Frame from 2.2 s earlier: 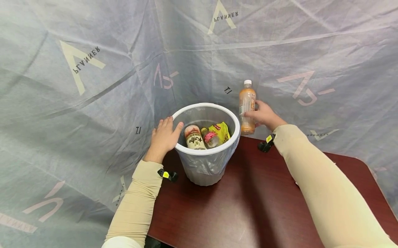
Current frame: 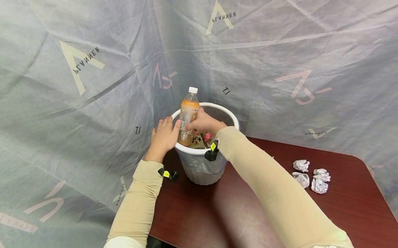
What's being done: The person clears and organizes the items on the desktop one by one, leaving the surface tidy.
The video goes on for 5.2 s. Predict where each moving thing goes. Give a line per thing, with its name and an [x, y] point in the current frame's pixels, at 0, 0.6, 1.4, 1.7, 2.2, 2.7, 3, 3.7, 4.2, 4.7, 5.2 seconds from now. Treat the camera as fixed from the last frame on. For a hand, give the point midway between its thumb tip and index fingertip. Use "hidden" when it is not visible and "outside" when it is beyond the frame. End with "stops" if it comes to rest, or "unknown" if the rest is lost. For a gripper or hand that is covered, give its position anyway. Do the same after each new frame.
orange-labeled plastic bottle with white cap: [188, 118] [191, 118] [181, 124] [182, 124] [182, 124] [188, 146] hidden hidden hidden hidden hidden
right hand: [189, 120] [191, 119] [190, 123] [190, 110] [180, 105] [188, 126] [194, 122] [247, 104] [294, 115] [322, 136] [329, 168]

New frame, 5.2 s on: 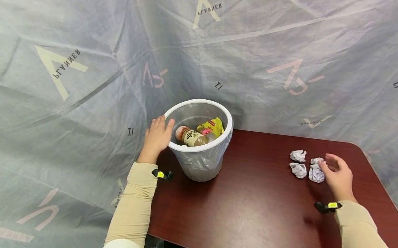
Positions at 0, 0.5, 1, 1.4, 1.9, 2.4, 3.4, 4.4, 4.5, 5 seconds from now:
gray trash can with white rim: [199, 141] hidden hidden hidden [218, 144] stops
crumpled white paper ball: [317, 175] [317, 175] [313, 175] [312, 176] [320, 158] [301, 135] [253, 119] [233, 136] stops
right hand: [324, 158] [319, 174] [315, 175] [315, 177] [324, 159] [304, 136] [256, 121] [270, 112] [279, 111] [304, 123]

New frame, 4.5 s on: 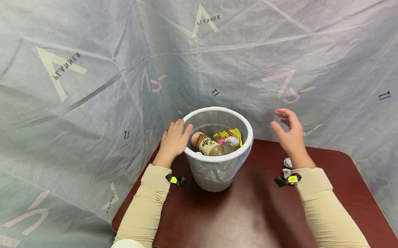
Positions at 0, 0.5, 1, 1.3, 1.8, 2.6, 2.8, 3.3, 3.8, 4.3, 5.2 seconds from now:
crumpled white paper ball: [287, 173] [287, 173] [287, 173] [290, 175] [291, 176] [294, 157] [294, 148] [284, 125] [269, 111] [247, 107] [216, 133]
right hand: [276, 116] [301, 128] [300, 158] [296, 169] [294, 175] [298, 156] [296, 147] [287, 123] [271, 109] [248, 105] [242, 102]

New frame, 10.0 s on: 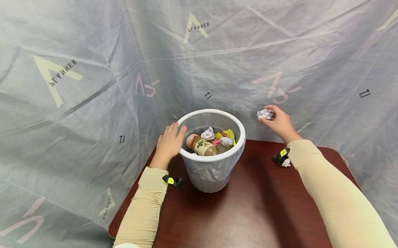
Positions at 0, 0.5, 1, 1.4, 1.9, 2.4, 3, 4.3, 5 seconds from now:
gray trash can with white rim: [210, 151] [210, 151] [210, 151] [210, 151] [210, 151] [210, 151] [210, 151] hidden [220, 151]
crumpled white paper ball: [266, 115] [241, 109] [232, 111] [229, 130] stops
crumpled white paper ball: [285, 163] [285, 163] [285, 163] [285, 163] [285, 163] [285, 163] [282, 160] [279, 142] [269, 116]
right hand: [263, 114] [238, 109] [227, 110] [236, 105] [264, 108] [278, 128] [283, 151] [279, 141] [269, 116]

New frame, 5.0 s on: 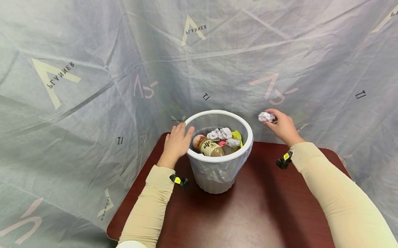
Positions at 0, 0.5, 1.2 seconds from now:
crumpled white paper ball: [266, 117] [250, 111] [230, 132]
right hand: [266, 117] [250, 111] [243, 112]

